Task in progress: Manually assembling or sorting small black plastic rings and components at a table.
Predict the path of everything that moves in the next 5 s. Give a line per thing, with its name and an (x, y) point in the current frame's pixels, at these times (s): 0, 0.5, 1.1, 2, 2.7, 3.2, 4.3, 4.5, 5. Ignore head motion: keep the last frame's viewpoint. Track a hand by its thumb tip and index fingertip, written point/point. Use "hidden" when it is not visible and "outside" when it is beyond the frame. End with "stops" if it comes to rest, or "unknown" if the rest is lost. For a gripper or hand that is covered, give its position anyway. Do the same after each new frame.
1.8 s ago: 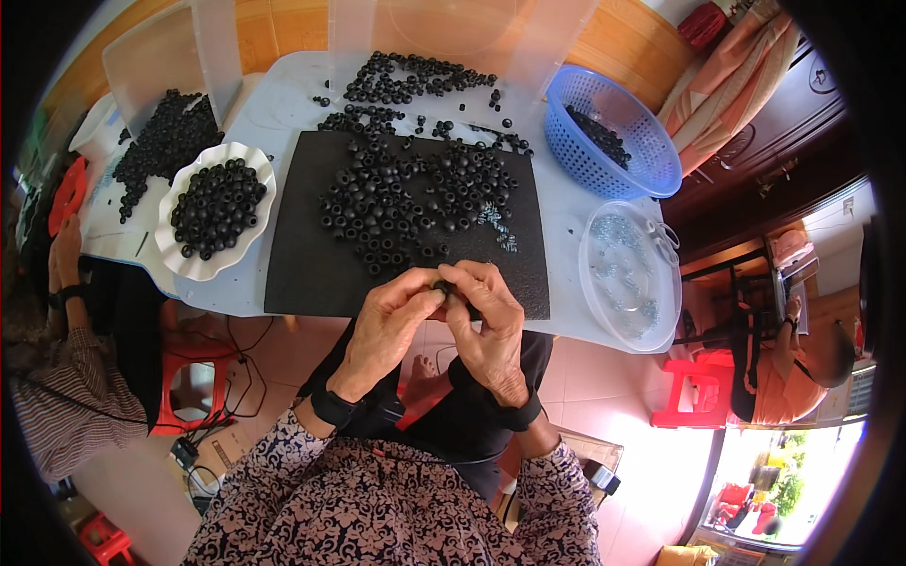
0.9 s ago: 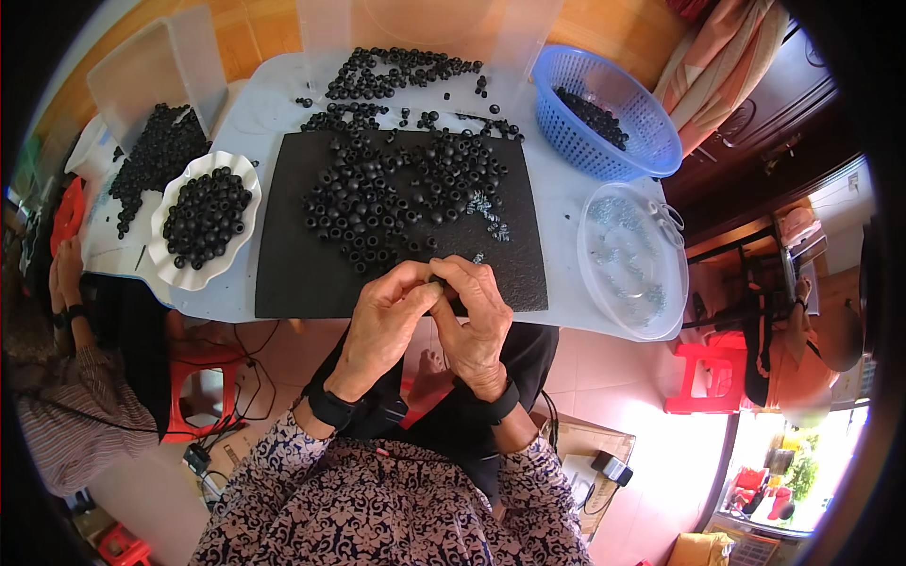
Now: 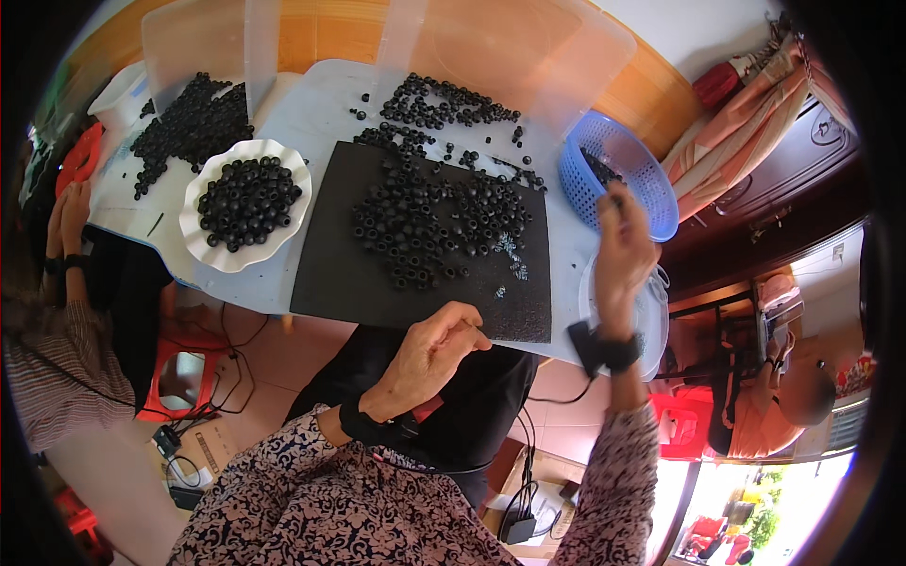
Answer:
black plastic ring piece: hidden (444, 245) (463, 261) (448, 284) (459, 315) stops
left hand: (468, 329)/(476, 326) (455, 322)/(464, 330) (452, 317)/(462, 322) (437, 308)/(441, 289) (462, 323)/(461, 309) (463, 321)/(471, 313) (461, 325)/(468, 312) (464, 325)/(468, 313) (459, 319)/(467, 310)
right hand: (602, 208)/(609, 195) (447, 254)/(444, 236) (459, 265)/(458, 257) (456, 282)/(457, 268) (472, 314)/(465, 310) (487, 308)/(477, 303) (526, 286)/(525, 276) (523, 289)/(523, 277) (515, 283)/(517, 274)

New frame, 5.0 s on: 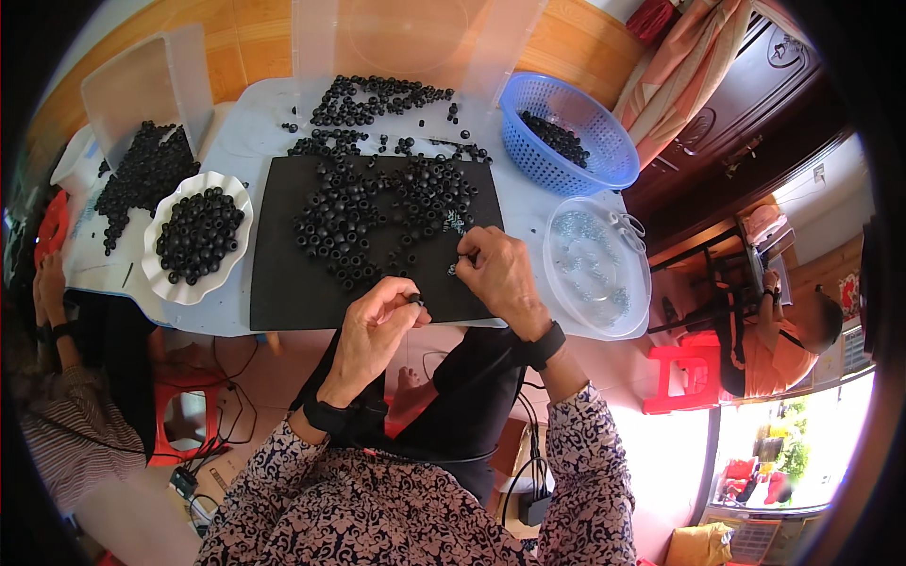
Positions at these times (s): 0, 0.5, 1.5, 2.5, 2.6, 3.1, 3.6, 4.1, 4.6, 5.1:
black plastic ring piece: (416, 299) (414, 298) (416, 297) (409, 341) (407, 339) (402, 314) (400, 313) (399, 307) (410, 308) (415, 308)
left hand: (411, 308)/(418, 297) (411, 307)/(417, 293) (413, 305)/(419, 298) (409, 353)/(415, 342) (404, 348)/(411, 339) (396, 323)/(405, 316) (395, 323)/(403, 314) (398, 313)/(406, 306) (403, 312)/(413, 305) (411, 313)/(421, 306)
right hand: (467, 260)/(467, 250) (469, 258)/(465, 252) (429, 296)/(425, 288) (411, 258)/(395, 253) (412, 255)/(397, 253) (399, 255)/(391, 247) (393, 246)/(382, 230) (409, 308)/(403, 302) (426, 307)/(416, 299) (425, 301)/(419, 295)

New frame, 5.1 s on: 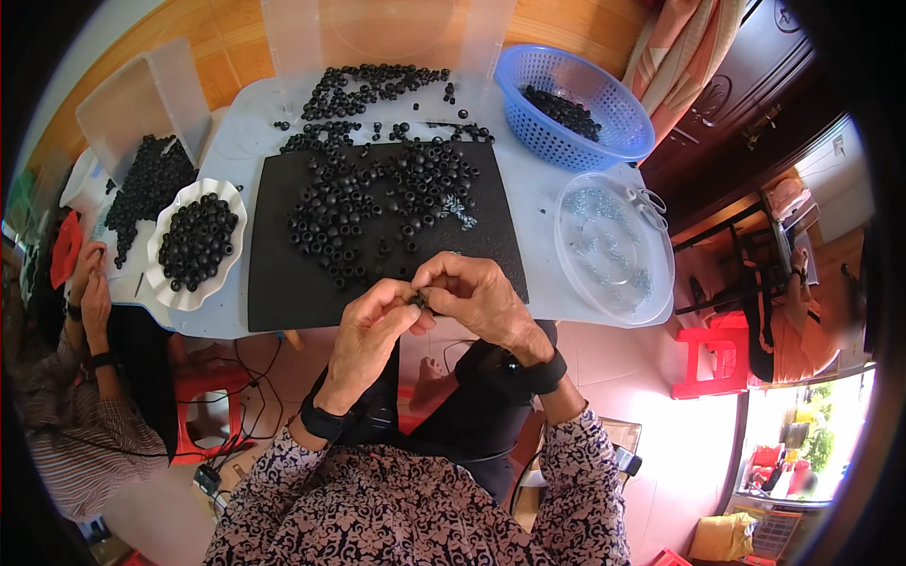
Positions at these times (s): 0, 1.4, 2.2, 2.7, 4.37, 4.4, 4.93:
black plastic ring piece: (416, 301) (424, 289) (425, 284) (427, 287) (576, 105) (576, 105) hidden
left hand: (412, 307)/(423, 299) (421, 297)/(429, 288) (415, 288)/(429, 283) (414, 295)/(425, 288) (401, 278)/(420, 282) (403, 280)/(420, 283) (414, 287)/(423, 288)
right hand: (427, 294)/(420, 288) (438, 284)/(425, 274) (433, 286)/(420, 263) (417, 306)/(422, 268) (551, 116)/(570, 100) (552, 118)/(576, 101) (485, 243)/(475, 240)

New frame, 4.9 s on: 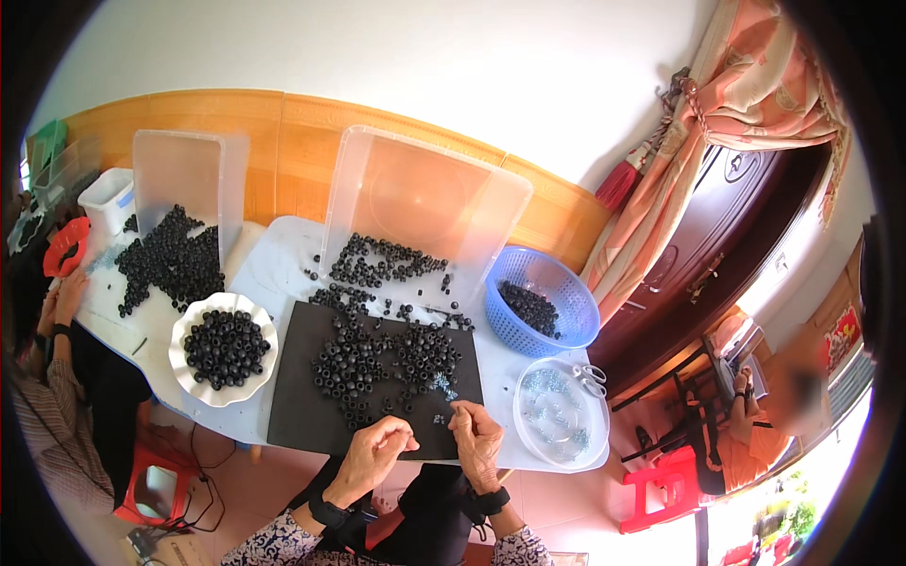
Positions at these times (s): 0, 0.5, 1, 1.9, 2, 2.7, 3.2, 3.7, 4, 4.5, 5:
right hand: (460, 408)/(452, 405) (455, 407)/(452, 402) (456, 408)/(454, 400) (463, 405)/(458, 399) (463, 406)/(458, 400) (471, 407)/(463, 401) (463, 407)/(456, 400) (433, 374)/(426, 357) (424, 382)/(419, 368) (413, 398)/(410, 384) (431, 398)/(428, 392)

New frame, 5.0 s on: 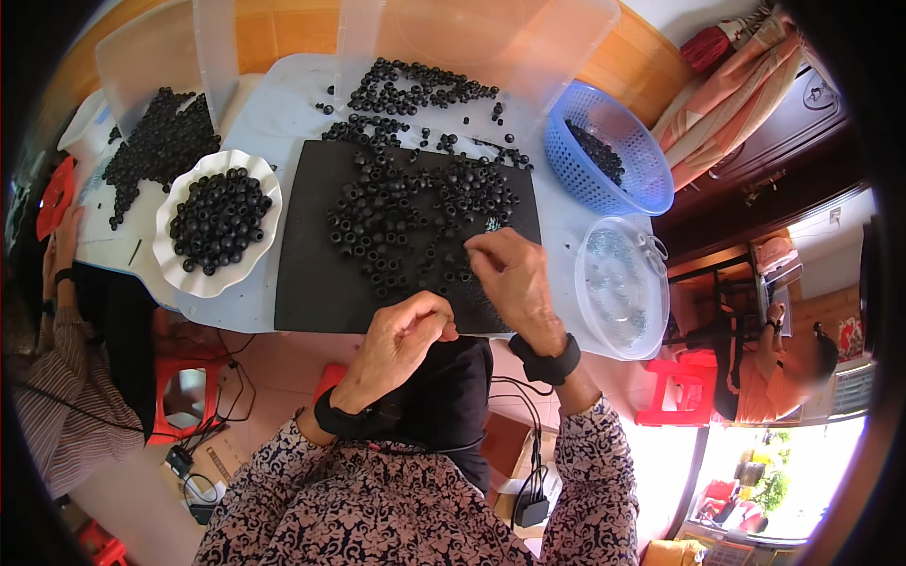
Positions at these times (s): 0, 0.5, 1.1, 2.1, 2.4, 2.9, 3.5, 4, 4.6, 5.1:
black plastic ring piece: hidden (428, 255) (437, 269) (442, 309) (445, 321) (445, 321) (440, 314) stops
small metal spring: hidden hidden hidden hidden hidden hidden (480, 270) (501, 276) (469, 296) (447, 310)
right hand: (478, 254)/(475, 247) (435, 266)/(427, 248) (442, 276)/(440, 254) (452, 316)/(449, 299) (453, 323)/(449, 308) (454, 322)/(451, 314) (485, 275)/(485, 264) (507, 281)/(506, 271) (473, 296)/(474, 286) (450, 315)/(450, 303)

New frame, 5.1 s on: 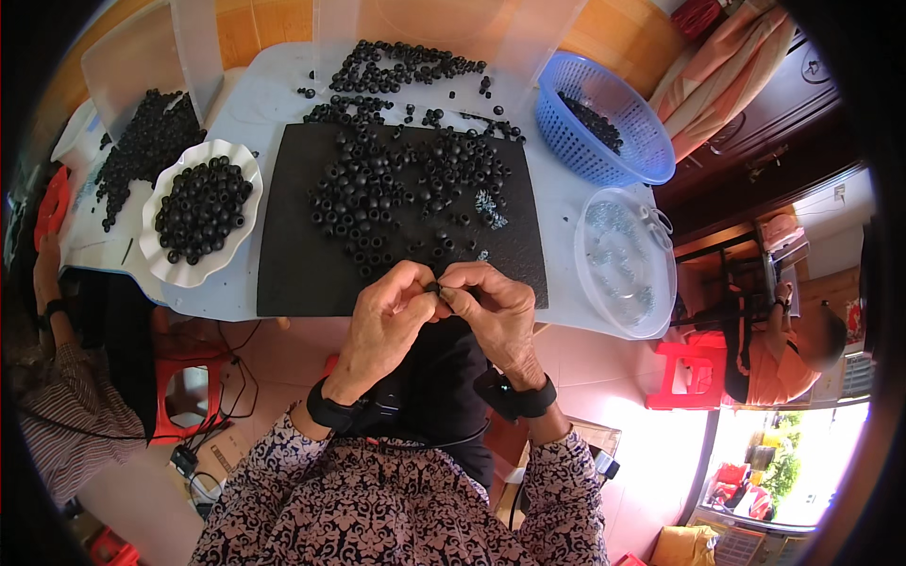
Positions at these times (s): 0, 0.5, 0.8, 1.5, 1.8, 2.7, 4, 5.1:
right hand: (445, 294)/(443, 281) (449, 289)/(445, 279) (472, 265)/(470, 251) (470, 281)/(461, 270) (454, 291)/(447, 274) (445, 287)/(436, 275) (451, 293)/(441, 278) (429, 303)/(441, 272)

